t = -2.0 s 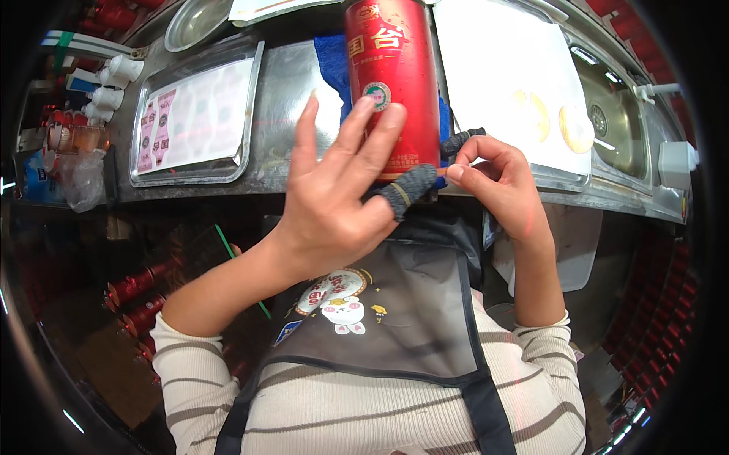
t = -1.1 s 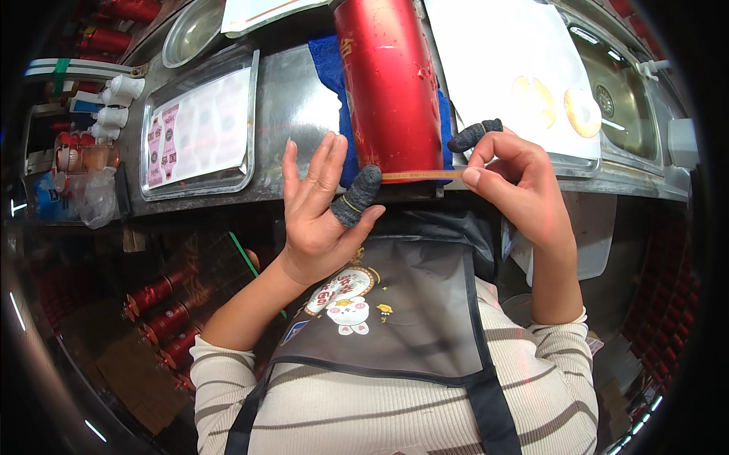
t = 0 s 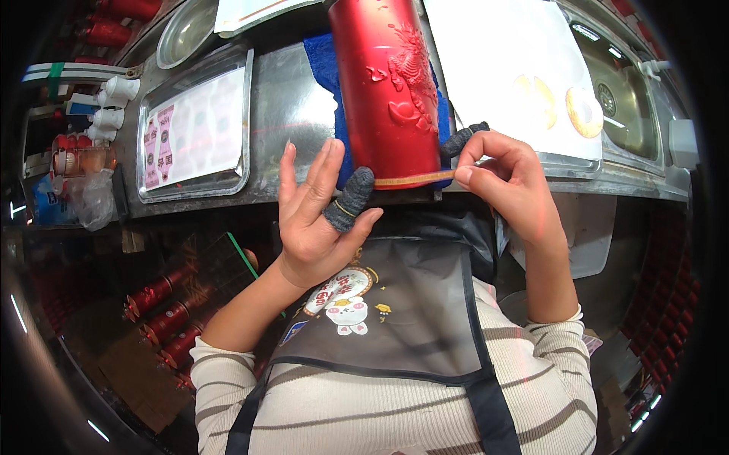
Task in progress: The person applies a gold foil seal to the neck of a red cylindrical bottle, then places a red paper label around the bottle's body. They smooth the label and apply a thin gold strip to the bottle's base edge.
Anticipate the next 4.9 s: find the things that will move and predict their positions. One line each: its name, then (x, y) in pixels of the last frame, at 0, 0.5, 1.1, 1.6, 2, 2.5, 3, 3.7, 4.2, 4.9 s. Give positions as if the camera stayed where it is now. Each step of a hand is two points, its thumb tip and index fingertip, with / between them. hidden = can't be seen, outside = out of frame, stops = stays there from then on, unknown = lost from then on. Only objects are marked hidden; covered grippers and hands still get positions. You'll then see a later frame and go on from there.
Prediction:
red bottle with gold lettering: (387, 91) (394, 79) (384, 93) (385, 86) (384, 96) (390, 87) (378, 95) (368, 93) (367, 77) (389, 81)
thin gold strip: (412, 179) (412, 180) (411, 181) (418, 179) (391, 184) (400, 183) (396, 185) (417, 182) (396, 170) (405, 174)
small blue scraper: hidden hidden hidden hidden hidden hidden (447, 203) (434, 229) (451, 215) hidden
left hand: (370, 211)/(363, 175) (409, 187)/(392, 183) (372, 208)/(369, 179) (403, 180)/(406, 135) (367, 216)/(354, 177) (395, 202)/(412, 183) (387, 209)/(355, 156) (369, 213)/(369, 185) (386, 195)/(386, 185) (413, 164)/(381, 93)
right hand: (459, 174)/(467, 175) (452, 174)/(455, 172) (449, 175)/(455, 178) (447, 180)/(449, 176) (417, 172)/(445, 160) (436, 183)/(448, 155) (396, 193)/(431, 128) (399, 182)/(419, 127) (441, 155)/(436, 124) (447, 211)/(439, 195)

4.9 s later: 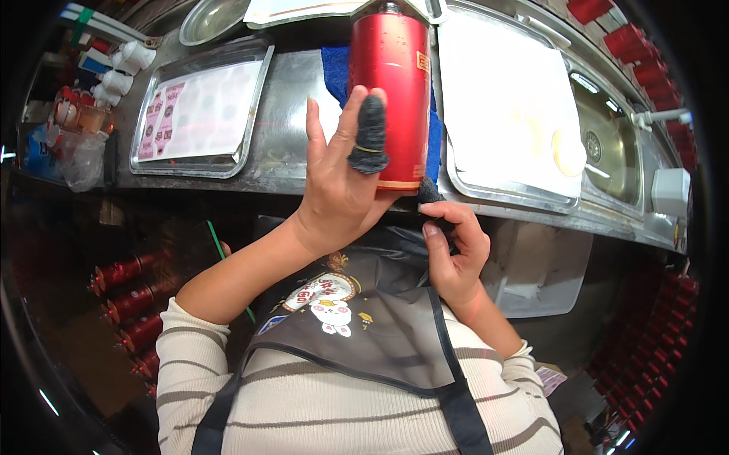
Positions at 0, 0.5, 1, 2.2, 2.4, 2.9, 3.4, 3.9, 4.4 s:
red bottle with gold lettering: (393, 102) (413, 102) (420, 97) (208, 256) (196, 371) (282, 444) (272, 442) (256, 434) hidden
thin gold strip: (399, 184) (399, 184) (414, 180) hidden hidden hidden hidden hidden hidden
left hand: (406, 179)/(392, 105) (393, 183)/(376, 131) (351, 194)/(358, 152) (175, 313)/(162, 309) (194, 389)/(196, 396) outside outside (220, 441)/(223, 446) (261, 210)/(254, 182)
right hand: (431, 227)/(426, 210) (439, 220)/(441, 200) (392, 212)/(369, 196) (335, 173)/(266, 145) (335, 174)/(291, 160) (293, 201)/(281, 175) (305, 133)/(280, 120) (319, 192)/(306, 172) (533, 213)/(536, 191)

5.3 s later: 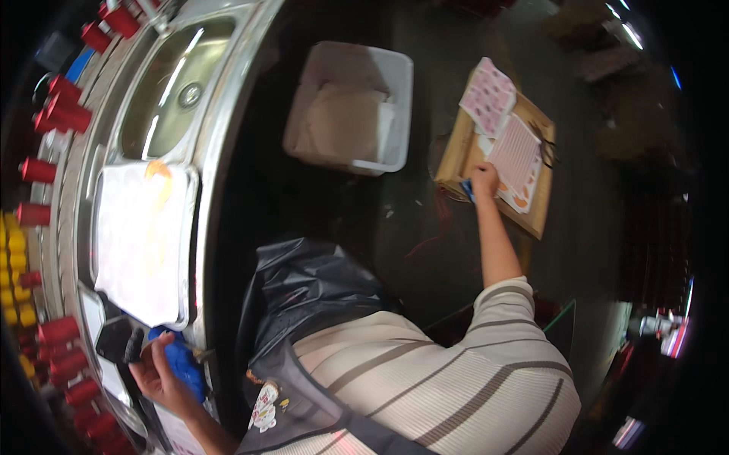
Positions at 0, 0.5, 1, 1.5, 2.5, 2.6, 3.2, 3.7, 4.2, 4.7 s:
stack of gold-striped decal sheets: (515, 154) (515, 159) (521, 152) (516, 157) (518, 152) (518, 152) (518, 155) (518, 154) (516, 153) (542, 153)
small blue scraper: (467, 190) (476, 166) (480, 177) (497, 215) (500, 190) (500, 190) (510, 202) (501, 197) (499, 192) (529, 187)
left hand: (151, 344)/(144, 334) (197, 340)/(187, 330) (176, 348)/(171, 342) (160, 331)/(157, 322) (174, 306)/(169, 289) (174, 306)/(169, 289) (176, 307)/(172, 291) (178, 306)/(174, 289) (179, 306)/(174, 291) (173, 299)/(168, 279)
right hand: (477, 169)/(478, 169) (480, 144)/(482, 144) (485, 158)/(487, 158) (505, 196)/(510, 195) (497, 167)/(506, 178) (497, 167)/(506, 177) (513, 176)/(514, 180) (500, 172)/(507, 176) (498, 170)/(509, 173) (549, 171)/(548, 173)

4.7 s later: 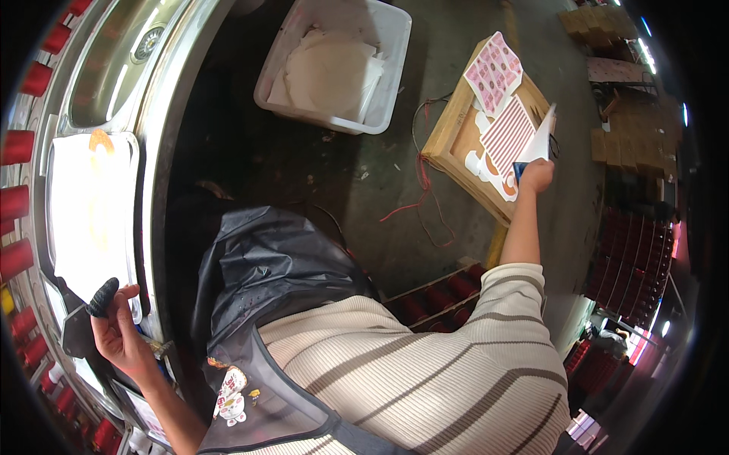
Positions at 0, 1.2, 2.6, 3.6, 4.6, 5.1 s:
stack of gold-striped decal sheets: (540, 139) (217, 185) (189, 229) (239, 171) (210, 181) (199, 188)
single gold-striped decal sheet: (508, 134) (508, 134) (508, 134) (508, 134) (513, 130) (536, 134)
small blue scraper: (519, 171) (400, 175) (346, 287) (393, 177) (490, 176) (521, 157)
left hand: (119, 300)/(112, 279) (152, 264)/(144, 234) (159, 261)/(148, 235) (164, 237)/(149, 216) (162, 230)/(145, 209) (159, 243)/(142, 219)
right hand: (545, 160)/(543, 161) (356, 115)/(355, 118) (274, 225)/(269, 209) (358, 120)/(354, 123) (488, 144)/(493, 141) (546, 144)/(542, 147)

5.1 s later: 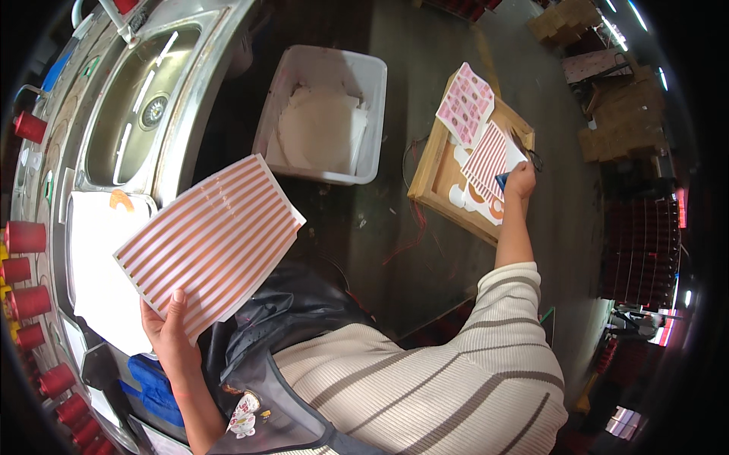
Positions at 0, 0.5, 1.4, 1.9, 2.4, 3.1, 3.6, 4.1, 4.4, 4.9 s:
stack of gold-striped decal sheets: (210, 245) (266, 288) (256, 402) (133, 385) (110, 251) (48, 237) (37, 274) (126, 124) (115, 146) (66, 252)
single gold-striped decal sheet: (513, 154) (508, 127) (154, 301) (118, 390) hidden hidden hidden hidden hidden hidden
small blue scraper: (502, 180) (522, 162) (335, 263) (326, 358) (266, 311) (164, 252) (191, 165) (193, 75) (194, 89) (169, 151)
left hand: (179, 289)/(162, 270) (208, 332)/(202, 320) (246, 321)/(242, 330) (178, 299)/(175, 287) (135, 302)/(123, 282) (103, 282)/(103, 270) (129, 299)/(120, 281) outside outside (75, 403)/(73, 416)
right hand: (523, 160)/(521, 164) (542, 135)/(533, 135) (255, 184)/(266, 190) (202, 308)/(206, 287) (206, 278)/(201, 251) (124, 204)/(129, 211) (142, 126)/(147, 128) (171, 78)/(185, 56) (174, 92)/(180, 70) (148, 121)/(149, 137)

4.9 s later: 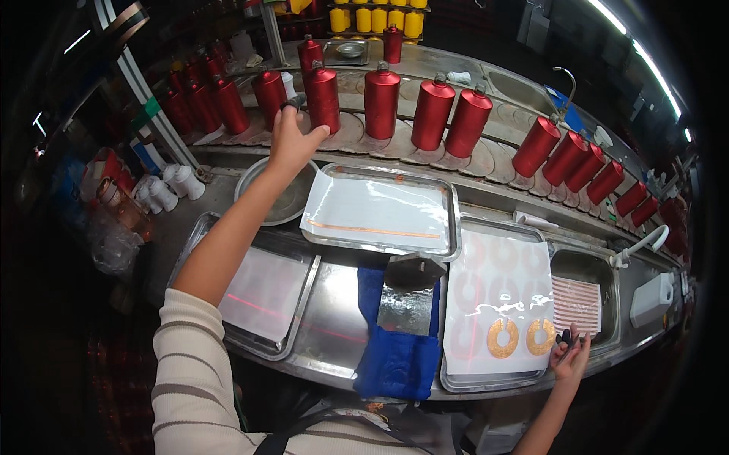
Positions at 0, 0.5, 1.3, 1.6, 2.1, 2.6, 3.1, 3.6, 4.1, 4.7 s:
plain red bottle: (322, 100) (346, 102) (326, 274) (297, 274) (281, 277) (276, 272) (286, 270) (292, 270) (259, 253) (259, 253)
gold foil ring: (502, 338) (502, 338) (502, 338) (502, 338) (484, 330) (469, 283) (486, 255) (493, 244) (405, 299) (364, 319)
small blue scraper: (562, 345) (537, 355) hidden hidden (502, 360) (500, 276) (506, 259) (506, 275) (421, 330) (379, 359)
left hand: (326, 130)/(301, 106) (363, 85)/(329, 62) (358, 347)/(301, 255) (285, 319)/(258, 234) (278, 314)/(263, 249) (277, 312)/(264, 249) (293, 314)/(295, 242) (310, 307)/(297, 234) (318, 342)/(340, 327) (295, 314)/(282, 279)
right hand: (587, 328)/(573, 323) (557, 333)/(548, 334) (317, 338)/(356, 258) (314, 321)/(311, 250) (483, 333)/(493, 323) (477, 267)/(487, 245) (487, 245)/(492, 236) (492, 245)/(496, 248) (408, 278)/(405, 280) (371, 308)/(374, 275)

